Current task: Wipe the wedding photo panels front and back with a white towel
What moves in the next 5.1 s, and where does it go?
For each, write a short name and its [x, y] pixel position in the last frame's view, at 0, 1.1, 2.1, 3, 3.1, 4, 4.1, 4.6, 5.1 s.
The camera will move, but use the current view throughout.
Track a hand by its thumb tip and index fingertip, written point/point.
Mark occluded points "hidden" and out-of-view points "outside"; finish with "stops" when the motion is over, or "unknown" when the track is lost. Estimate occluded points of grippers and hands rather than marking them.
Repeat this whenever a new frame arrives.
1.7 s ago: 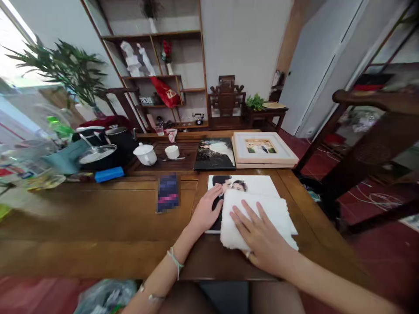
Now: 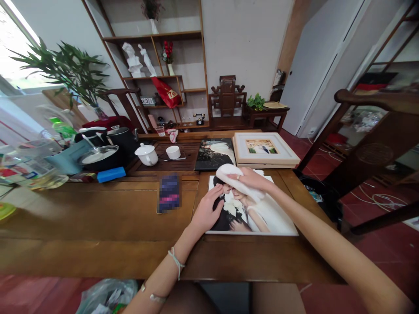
white towel: [241, 181] [256, 180] [258, 182] [263, 186] [264, 187] [266, 193] [267, 186] [280, 219] [273, 189]
right hand: [228, 174]/[230, 182] [248, 192]/[239, 178] [251, 194]/[241, 179] [265, 199]/[246, 183] [266, 202]/[246, 185] [269, 205]/[250, 188] [264, 195]/[251, 179] [299, 240]/[263, 220] [274, 202]/[255, 184]

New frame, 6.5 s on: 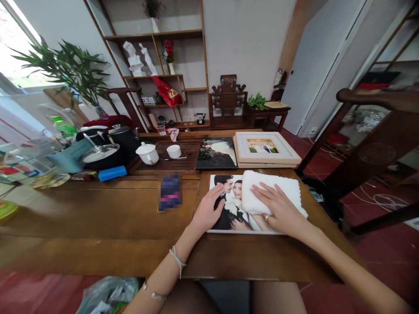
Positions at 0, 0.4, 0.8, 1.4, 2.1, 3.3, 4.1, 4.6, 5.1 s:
white towel: [271, 194] [265, 209] [261, 193] [262, 192] [261, 206] [264, 188] [263, 192] [262, 182] [262, 216]
right hand: [270, 214]/[250, 191] [280, 230]/[247, 207] [258, 212]/[242, 190] [262, 211]/[243, 191] [269, 229]/[240, 203] [260, 205]/[245, 186] [263, 211]/[243, 190] [260, 198]/[244, 181] [276, 240]/[240, 215]

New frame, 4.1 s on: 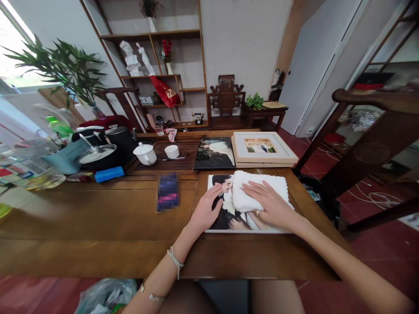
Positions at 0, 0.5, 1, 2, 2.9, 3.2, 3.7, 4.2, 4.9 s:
white towel: [261, 192] [260, 182] [259, 215] [259, 192] [260, 199] [258, 192] [259, 204] [257, 186] [242, 214]
left hand: [222, 199]/[226, 189] [222, 199]/[226, 189] [222, 199]/[226, 188] [223, 199]/[226, 189] [222, 199]/[227, 190] [222, 199]/[226, 189] [222, 200]/[226, 189] [222, 200]/[226, 189] [214, 192]/[220, 186]
right hand: [261, 210]/[241, 190] [258, 198]/[242, 181] [274, 239]/[238, 214] [257, 210]/[239, 191] [263, 219]/[239, 197] [259, 210]/[238, 191] [263, 226]/[237, 202] [255, 200]/[239, 184] [227, 234]/[220, 207]

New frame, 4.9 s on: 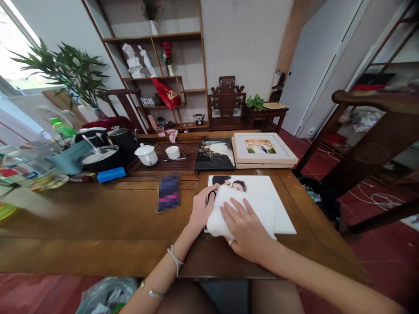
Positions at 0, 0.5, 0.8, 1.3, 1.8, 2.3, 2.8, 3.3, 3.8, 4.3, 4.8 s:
white towel: [241, 215] [247, 225] [259, 195] [230, 185] [254, 182] [249, 195] [246, 217] [262, 179] [250, 226] [264, 182] [254, 225]
left hand: [213, 192]/[220, 186] [214, 194]/[221, 187] [225, 203]/[229, 194] [224, 203]/[228, 197] [221, 198]/[229, 194] [217, 194]/[221, 186] [213, 195]/[219, 183] [216, 197]/[224, 191] stops
right hand: [226, 234]/[220, 208] [244, 251]/[223, 226] [251, 202]/[243, 193] [218, 184]/[219, 187] [240, 194]/[238, 182] [237, 211]/[229, 194] [228, 246]/[219, 214] [253, 191]/[244, 175] [259, 251]/[228, 225] [254, 195]/[245, 179] [267, 246]/[235, 225]

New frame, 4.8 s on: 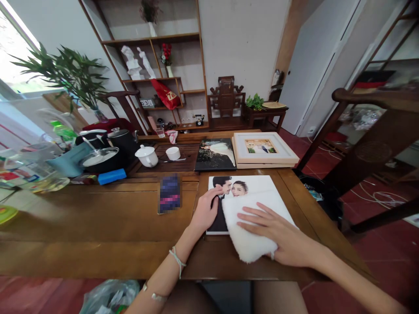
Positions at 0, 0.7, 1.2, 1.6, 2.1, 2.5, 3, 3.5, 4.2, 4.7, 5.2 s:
white towel: [256, 225] [258, 185] [261, 226] [275, 194] [271, 181] [283, 225] [265, 184] [267, 212] [257, 194] [252, 182] [252, 217]
right hand: [270, 246]/[237, 226] [246, 199]/[238, 180] [264, 253]/[237, 224] [270, 210]/[254, 190] [263, 194]/[253, 177] [291, 249]/[258, 220] [259, 197]/[246, 181] [263, 230]/[242, 206] [250, 211]/[237, 190] [240, 197]/[233, 180] [251, 238]/[228, 211]

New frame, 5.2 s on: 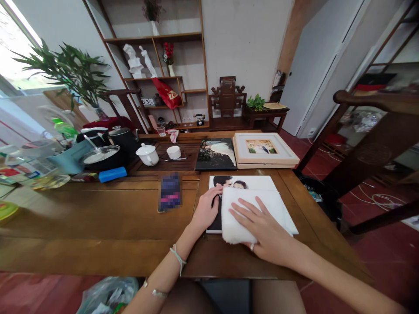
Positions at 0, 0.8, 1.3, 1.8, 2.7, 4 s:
white towel: [253, 216] [251, 181] [247, 222] [248, 189] [250, 176] [256, 213]
right hand: [251, 238]/[229, 210] [237, 193]/[233, 177] [227, 245]/[224, 212] [232, 197]/[231, 184] [236, 183]/[235, 175] [250, 232]/[232, 209]

